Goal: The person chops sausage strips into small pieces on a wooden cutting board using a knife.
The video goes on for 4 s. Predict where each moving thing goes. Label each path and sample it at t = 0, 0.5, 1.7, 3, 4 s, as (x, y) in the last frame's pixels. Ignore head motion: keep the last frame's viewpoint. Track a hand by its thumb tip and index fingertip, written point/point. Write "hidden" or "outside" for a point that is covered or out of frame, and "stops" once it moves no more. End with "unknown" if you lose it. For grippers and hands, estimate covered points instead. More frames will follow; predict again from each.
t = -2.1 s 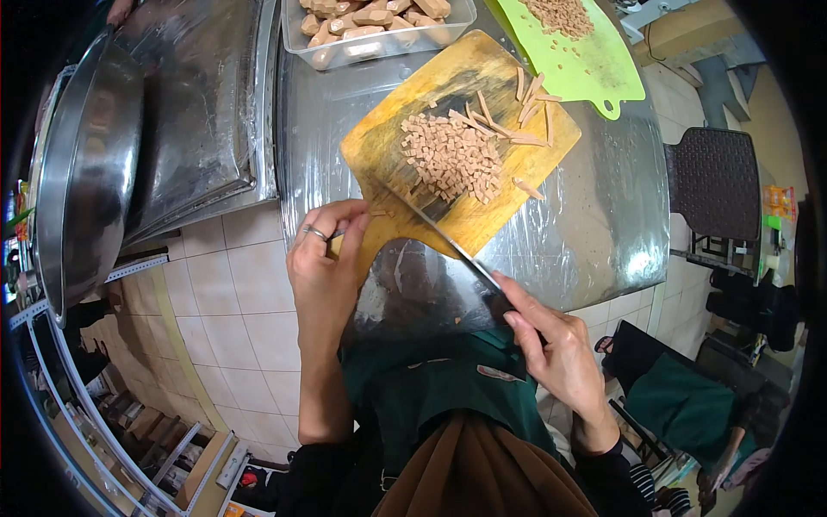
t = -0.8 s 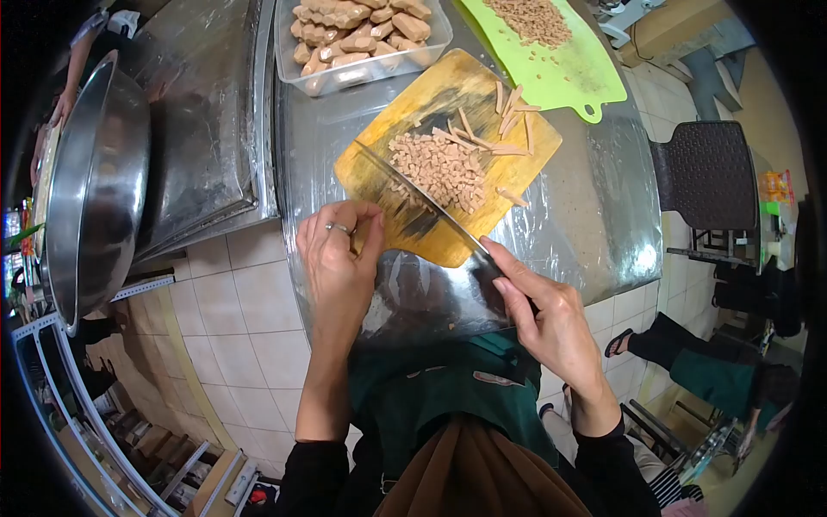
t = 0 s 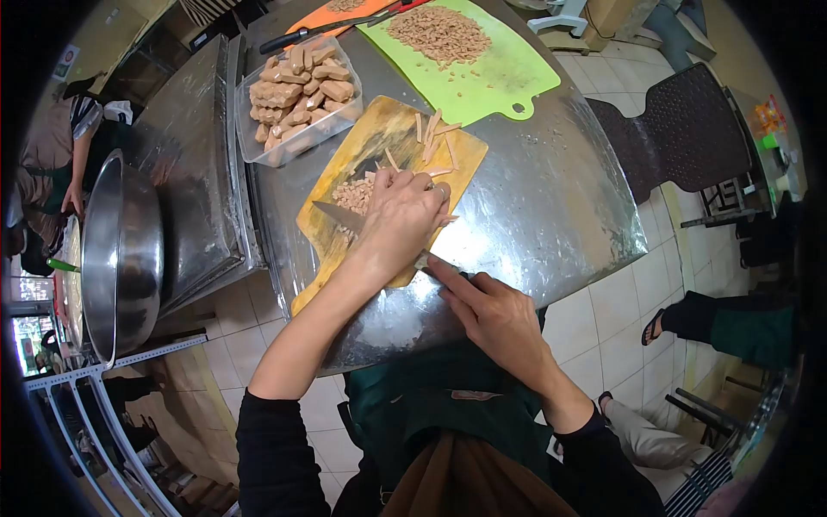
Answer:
black-handled kitchen knife: (381, 237) (380, 262) (362, 251) (362, 251) (358, 262)
single sausage strip: (450, 218) (334, 248) hidden hidden hidden
left hand: (449, 217)/(438, 206) (332, 254)/(324, 255) (347, 257)/(338, 254) (340, 262)/(334, 254) (338, 265)/(334, 262)
right hand: (450, 298)/(435, 256) (429, 301)/(408, 263) (421, 306)/(397, 259) (421, 303)/(396, 259) (416, 308)/(391, 269)

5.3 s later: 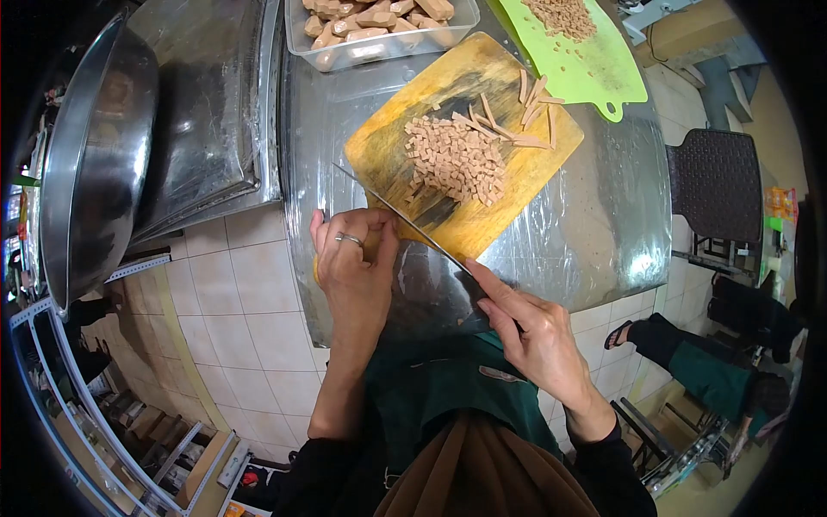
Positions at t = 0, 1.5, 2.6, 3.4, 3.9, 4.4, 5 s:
black-handled kitchen knife: (424, 237) (524, 223) (526, 257) (514, 265) (504, 267) (502, 235) (484, 244)
bunch of sausage strips: (531, 98) (531, 98) (524, 83) (522, 86) (526, 64) (401, 208) (385, 220)
left hand: (387, 225)/(383, 221) (465, 139)/(443, 126) (536, 109)/(486, 79) (515, 99)/(496, 86) (516, 63)/(499, 60) (392, 205)/(380, 201) (361, 223)/(353, 222)
right hand: (487, 309)/(475, 259) (562, 291)/(574, 246) (550, 311)/(565, 266) (537, 316)/(550, 270) (535, 320)/(547, 276) (540, 294)/(540, 256) (531, 307)/(526, 265)

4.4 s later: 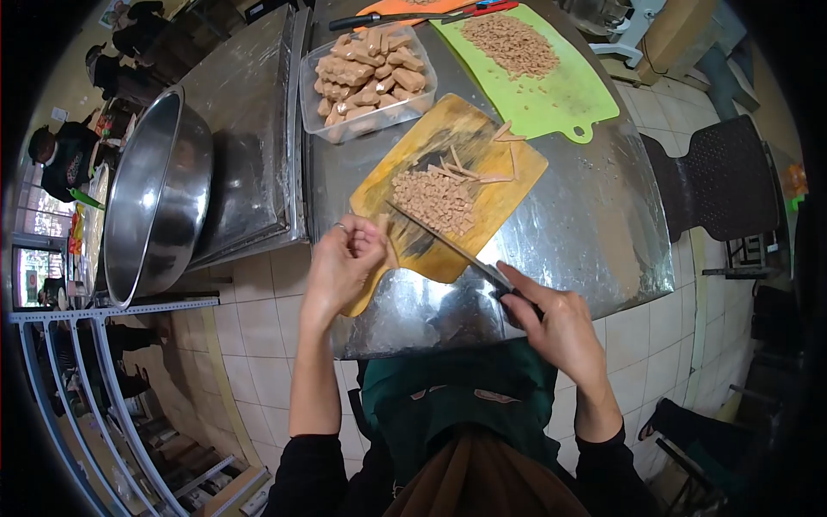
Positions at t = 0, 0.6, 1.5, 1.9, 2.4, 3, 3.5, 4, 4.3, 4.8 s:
black-handled kitchen knife: (465, 255) (456, 265) (466, 258) (450, 259) (463, 256) (455, 257) (443, 261) (437, 258) (418, 236) (425, 252)
left hand: (383, 240)/(375, 238) (360, 254)/(355, 254) (401, 251)/(390, 236) (394, 261)/(384, 236) (383, 260)/(380, 242) (408, 252)/(397, 232) stops
right hand: (506, 303)/(502, 270) (502, 317)/(493, 280) (504, 312)/(497, 275) (499, 315)/(487, 275) (508, 314)/(498, 276) (502, 314)/(491, 272) (491, 316)/(476, 274) (486, 314)/(470, 269) (469, 292)/(453, 249) (475, 312)/(460, 268)

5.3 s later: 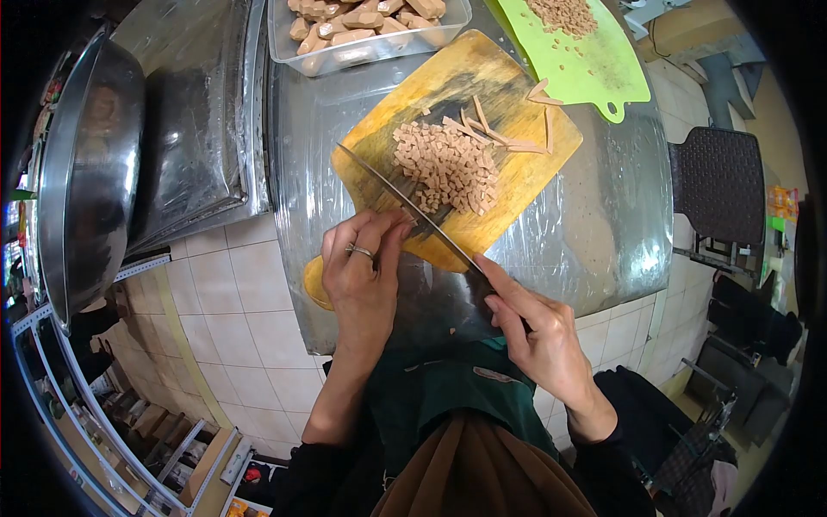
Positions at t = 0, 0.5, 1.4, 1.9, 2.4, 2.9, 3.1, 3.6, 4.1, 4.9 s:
black-handled kitchen knife: (430, 224) (411, 212) (424, 207) (428, 220) (428, 244) (414, 228) (420, 237) (407, 227) (394, 212) (391, 217)
bunch of sausage strips: (399, 216) (396, 216) (399, 218) (392, 220) (391, 221) (387, 220) (388, 220) (387, 222) (386, 224) (381, 227)
left hand: (401, 230)/(395, 214) (399, 233)/(393, 214) (407, 226)/(390, 214) (396, 245)/(372, 213) (395, 236)/(383, 220) (394, 235)/(385, 223) (393, 235)/(384, 223) (388, 237)/(384, 225) (386, 240)/(383, 228) (381, 243)/(375, 235)
right hand: (491, 308)/(483, 255) (470, 292)/(461, 240) (478, 284)/(469, 235) (488, 301)/(477, 252) (480, 318)/(470, 269) (477, 307)/(464, 260) (477, 314)/(466, 267) (472, 307)/(458, 254) (457, 290)/(443, 237) (449, 293)/(436, 240)

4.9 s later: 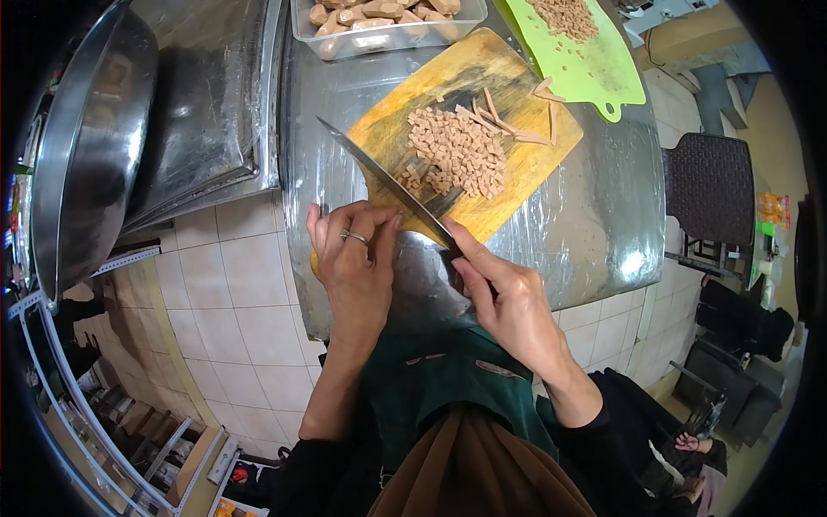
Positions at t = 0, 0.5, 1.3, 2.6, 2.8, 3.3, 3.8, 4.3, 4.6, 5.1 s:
black-handled kitchen knife: (404, 195) (423, 217) (448, 207) (446, 193) (452, 205) (446, 237) (418, 232) (491, 174) (506, 207) (507, 222)
left hand: (392, 223)/(387, 214) (389, 222)/(387, 212) (385, 222)/(381, 206) (404, 204)/(398, 195) (396, 208)/(389, 198) (387, 236)/(374, 223) (390, 230)/(380, 221) (428, 173)/(419, 164) (522, 134)/(514, 112) (526, 143)/(520, 133)
right hand: (459, 273)/(450, 219) (476, 296)/(469, 244) (496, 289)/(490, 246) (501, 271)/(491, 227) (507, 283)/(499, 240) (504, 310)/(494, 267) (481, 305)/(468, 257) (532, 249)/(524, 210) (529, 267)/(527, 225) (527, 283)/(530, 237)

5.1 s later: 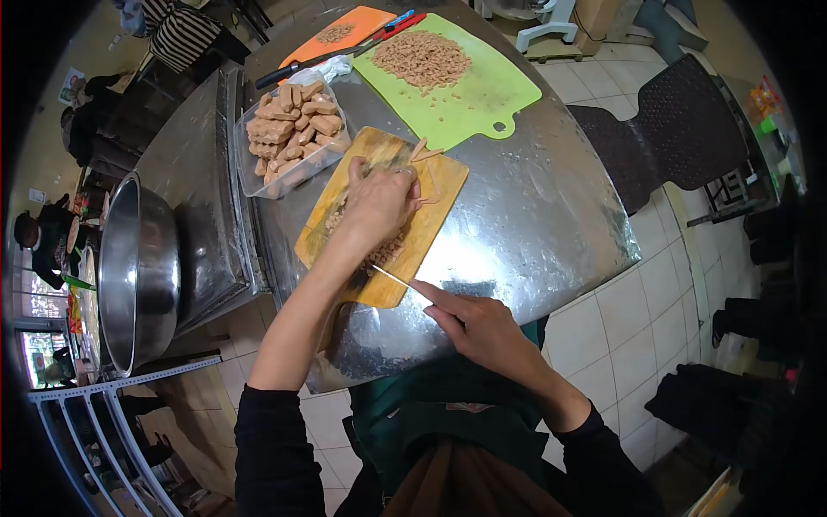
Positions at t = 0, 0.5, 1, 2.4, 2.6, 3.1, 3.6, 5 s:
black-handled kitchen knife: (388, 274) (371, 291) (378, 253) (446, 213) (442, 217) (447, 223) (408, 274) (402, 276)
few sausage strips: (424, 202) (376, 195) (338, 273) (346, 274) (346, 274) (346, 274) (346, 274) (352, 281)
small bunch of sausage strips: (379, 198) (379, 198) (379, 198) (384, 195) (382, 197) (386, 197) (311, 185) (344, 292)
left hand: (417, 203)/(409, 199) (377, 203)/(365, 197) (339, 282)/(332, 285) (371, 204)/(373, 191) (373, 203)/(368, 194) (367, 203)/(366, 191) (303, 197)/(290, 196) (346, 294)/(336, 276)
right hand: (428, 316)/(415, 279) (411, 324)/(398, 290) (426, 293)/(413, 262) (496, 276)/(485, 243) (492, 279)/(481, 245) (496, 284)/(486, 252) (463, 315)/(447, 286) (457, 303)/(439, 280)

